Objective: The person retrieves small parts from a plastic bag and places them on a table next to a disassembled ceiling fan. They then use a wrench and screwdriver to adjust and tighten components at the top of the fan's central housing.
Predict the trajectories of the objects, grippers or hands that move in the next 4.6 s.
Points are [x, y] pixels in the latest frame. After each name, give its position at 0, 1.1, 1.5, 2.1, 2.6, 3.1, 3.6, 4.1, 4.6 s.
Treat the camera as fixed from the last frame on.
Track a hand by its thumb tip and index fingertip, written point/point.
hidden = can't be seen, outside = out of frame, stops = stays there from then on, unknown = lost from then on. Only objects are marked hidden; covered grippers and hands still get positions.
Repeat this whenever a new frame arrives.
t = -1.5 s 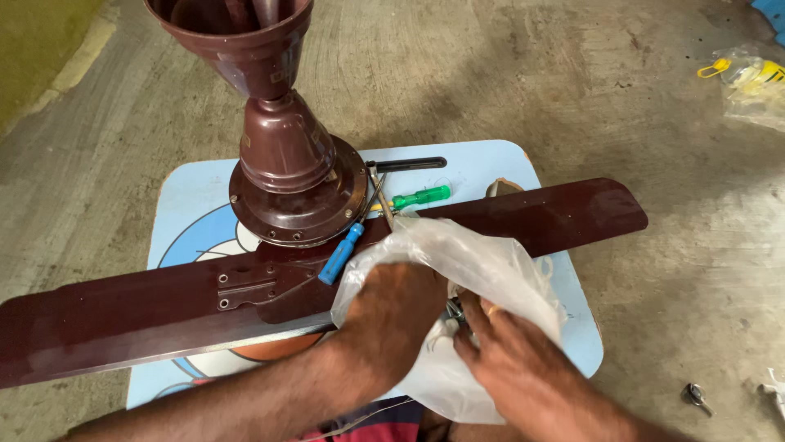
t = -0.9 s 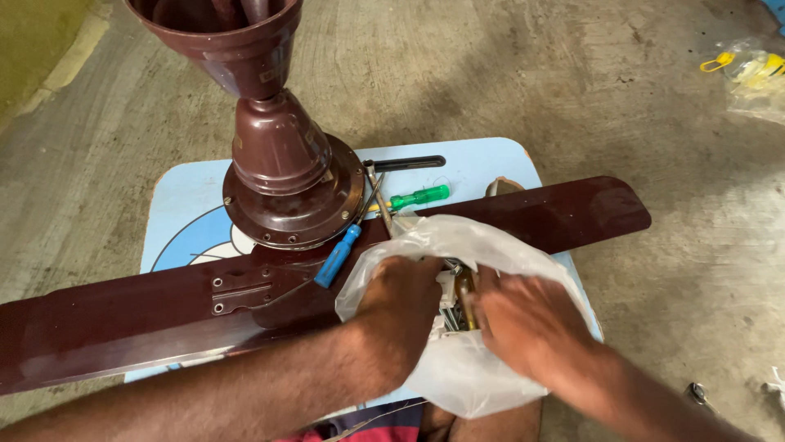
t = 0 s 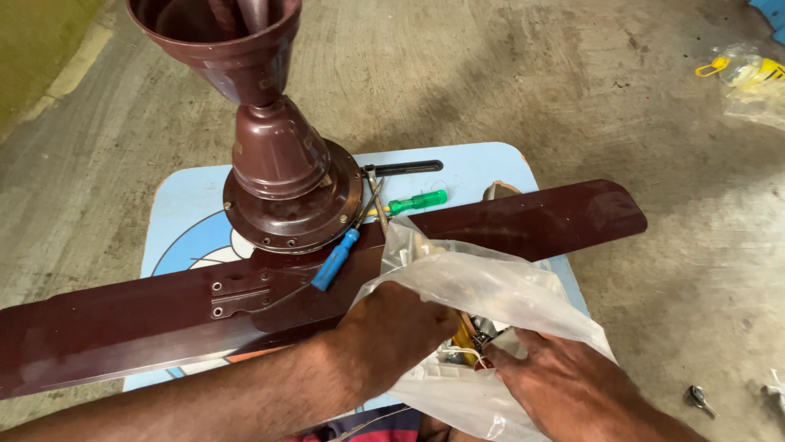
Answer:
translucent plastic bag of small parts: [478, 329] [470, 324] [464, 332] [471, 257] [292, 271] [299, 294] [278, 312] [233, 345] [235, 339]
left hand: [381, 360]/[435, 322] [384, 353]/[416, 316] [407, 436]/[382, 364] [395, 359]/[311, 336] [172, 342]/[104, 337] [180, 344]/[179, 314] [89, 373]/[132, 247] [57, 389]/[96, 266] [72, 415]/[142, 289]
right hand: [522, 379]/[494, 352] [526, 404]/[526, 380] [531, 404]/[522, 345] [557, 253]/[548, 230] [383, 250]/[397, 223] [378, 318]/[351, 253] [377, 380]/[377, 368] [207, 344]/[224, 287] [261, 357]/[298, 361]

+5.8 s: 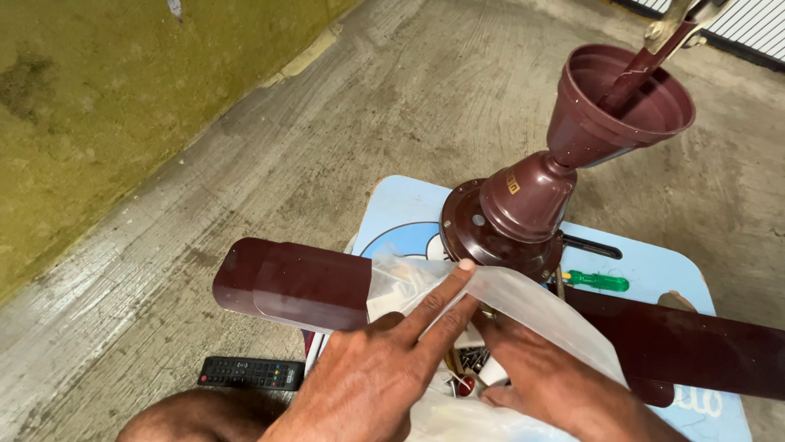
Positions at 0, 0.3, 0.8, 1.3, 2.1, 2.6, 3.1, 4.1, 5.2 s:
translucent plastic bag of small parts: [485, 344] [492, 347] [495, 347] [539, 285] [308, 99] [255, 187] [244, 212] stops
green-handled screwdriver: [591, 280] [591, 280] [591, 280] hidden hidden hidden [627, 285] outside outside
steel ring wrench: [559, 282] [559, 282] [559, 282] [559, 282] [559, 282] [559, 282] [559, 282] [559, 282] [643, 308]
maroon ceiling fan motor with downrod and canopies: [535, 190] [535, 190] [535, 190] [535, 190] [535, 190] [535, 190] [535, 190] [554, 205] [548, 197]
left hand: [378, 389]/[459, 291] [415, 390]/[467, 294] [400, 381]/[456, 270] [417, 197]/[462, 120] [196, 12]/outside [189, 150]/[193, 145] [307, 194]/[296, 153] [572, 181]/[562, 139] [556, 174]/[553, 143]
right hand: [476, 387]/[479, 304] [503, 353]/[501, 324] [547, 419]/[530, 365] [627, 327]/[587, 292] [386, 149]/[380, 142] [450, 174]/[440, 174] [595, 287]/[590, 265] [741, 372]/[745, 369] [554, 291]/[560, 291]

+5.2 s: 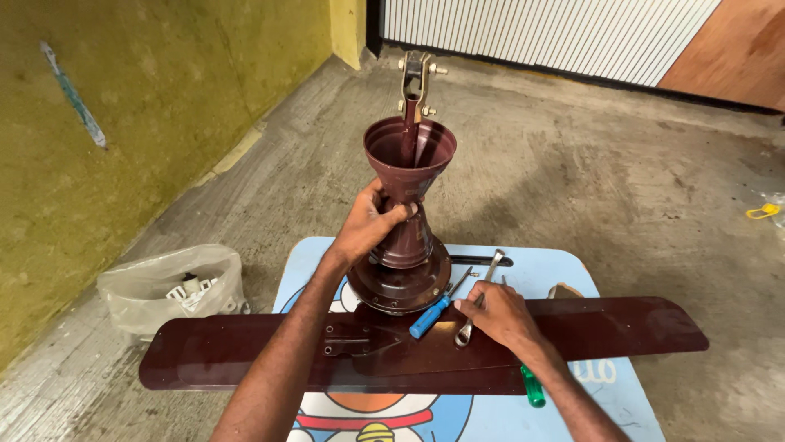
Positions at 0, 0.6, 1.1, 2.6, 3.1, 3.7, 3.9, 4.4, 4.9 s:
steel ring wrench: [481, 297] [522, 228] [484, 188] [495, 158] [494, 150] [498, 149] [508, 137] [522, 98] [522, 185]
left hand: [412, 208]/[409, 185] [403, 133]/[376, 66] [417, 115]/[424, 96] [414, 145]/[409, 93] [417, 126]/[413, 92] [417, 117]/[418, 98] [417, 119]/[415, 97] [397, 107]/[413, 104] [431, 104]/[415, 73]
right hand: [464, 307]/[472, 306] [531, 237]/[512, 212] [487, 194]/[473, 173] [520, 181]/[513, 163] [516, 172]/[511, 150] [523, 171]/[518, 152] [541, 164]/[544, 156] [527, 159]/[509, 156] [527, 206]/[505, 206]

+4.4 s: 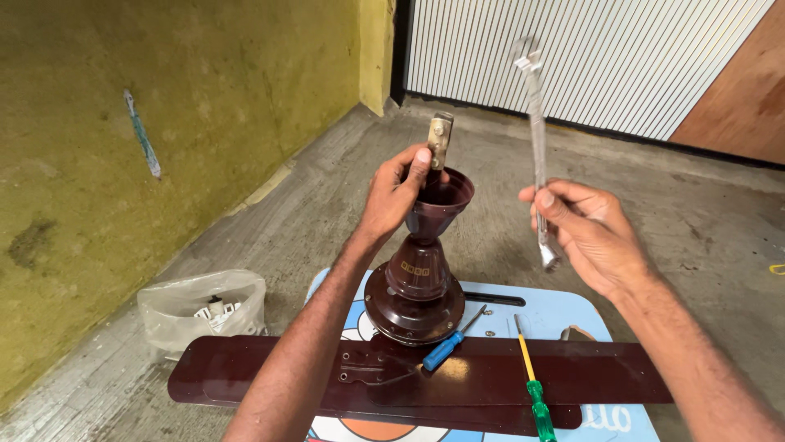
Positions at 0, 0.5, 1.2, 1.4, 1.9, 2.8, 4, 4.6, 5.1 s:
steel ring wrench: [537, 153] [541, 226] [474, 352] [479, 353] [469, 301] stops
steel shackle bolt: [439, 130] [439, 130] [439, 130] [439, 130] [435, 120] [432, 118] [437, 123] [448, 107] [460, 104]
left hand: [426, 155]/[439, 151] [456, 152]/[442, 125] [436, 122]/[442, 135] [436, 129]/[441, 130] [443, 136]/[439, 119] [428, 119]/[440, 117] [429, 119]/[450, 127] [431, 116]/[442, 113] [440, 118]/[443, 108]
right hand: [543, 204]/[526, 200] [544, 247]/[523, 246] [471, 360]/[476, 338] [479, 360]/[482, 344] [457, 126]/[455, 132] [462, 135]/[467, 143] [464, 138]/[464, 129] [462, 130]/[458, 125] [462, 139]/[464, 125]

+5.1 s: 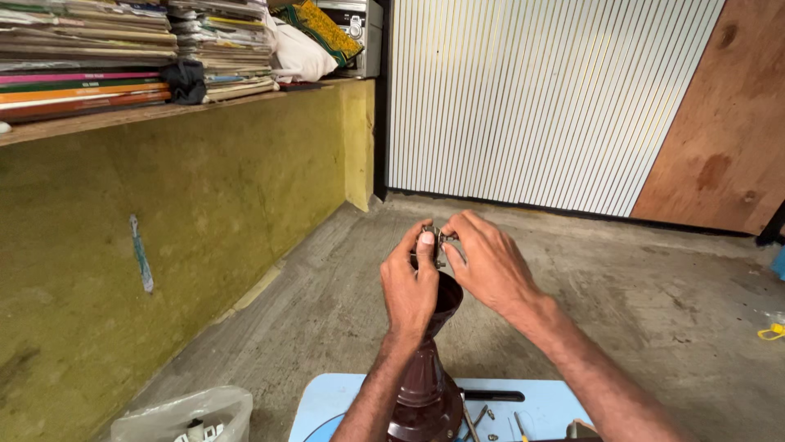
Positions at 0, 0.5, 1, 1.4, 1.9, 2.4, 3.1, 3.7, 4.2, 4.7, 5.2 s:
left hand: [425, 232]/[427, 222] [417, 229]/[427, 228] [409, 234]/[420, 225] [410, 232]/[410, 240] [411, 233]/[413, 242] [412, 233]/[412, 235] [415, 237]/[414, 228] [411, 232]/[414, 239] [412, 231]/[415, 238] [414, 232]/[415, 239] [403, 233]/[414, 239]
right hand: [447, 246]/[447, 234] [442, 244]/[440, 236] [441, 225]/[437, 235] [448, 241]/[449, 231] [451, 242]/[449, 232] [448, 237]/[447, 232] [452, 235]/[450, 233] [454, 244]/[451, 232] [454, 237]/[449, 230] [452, 234]/[449, 229] [460, 238]/[452, 228]

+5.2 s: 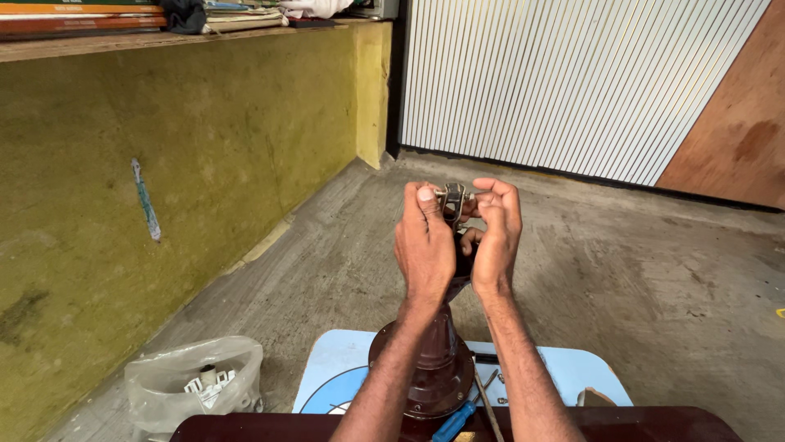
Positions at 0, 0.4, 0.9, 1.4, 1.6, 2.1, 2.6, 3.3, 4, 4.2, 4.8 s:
steel shackle bolt: [451, 195] [449, 196] hidden hidden hidden hidden hidden [443, 195] [438, 194] [433, 195] [412, 183]
left hand: [426, 190]/[437, 197] [429, 190]/[433, 207] [429, 190]/[432, 208] [430, 195]/[430, 192] [432, 194]/[431, 199] [429, 193]/[427, 200] [429, 189]/[430, 205] [429, 185]/[430, 197] [425, 184]/[427, 195] [421, 186]/[424, 198] [396, 171]/[393, 182]
right hand: [488, 199]/[478, 188] [477, 196]/[471, 193] [471, 196]/[468, 193] [470, 194]/[466, 196] [470, 197]/[468, 193] [468, 194]/[464, 196] [469, 194]/[467, 194] [474, 195]/[474, 197] [469, 200]/[468, 199] [465, 198]/[466, 194] [465, 199]/[462, 191]

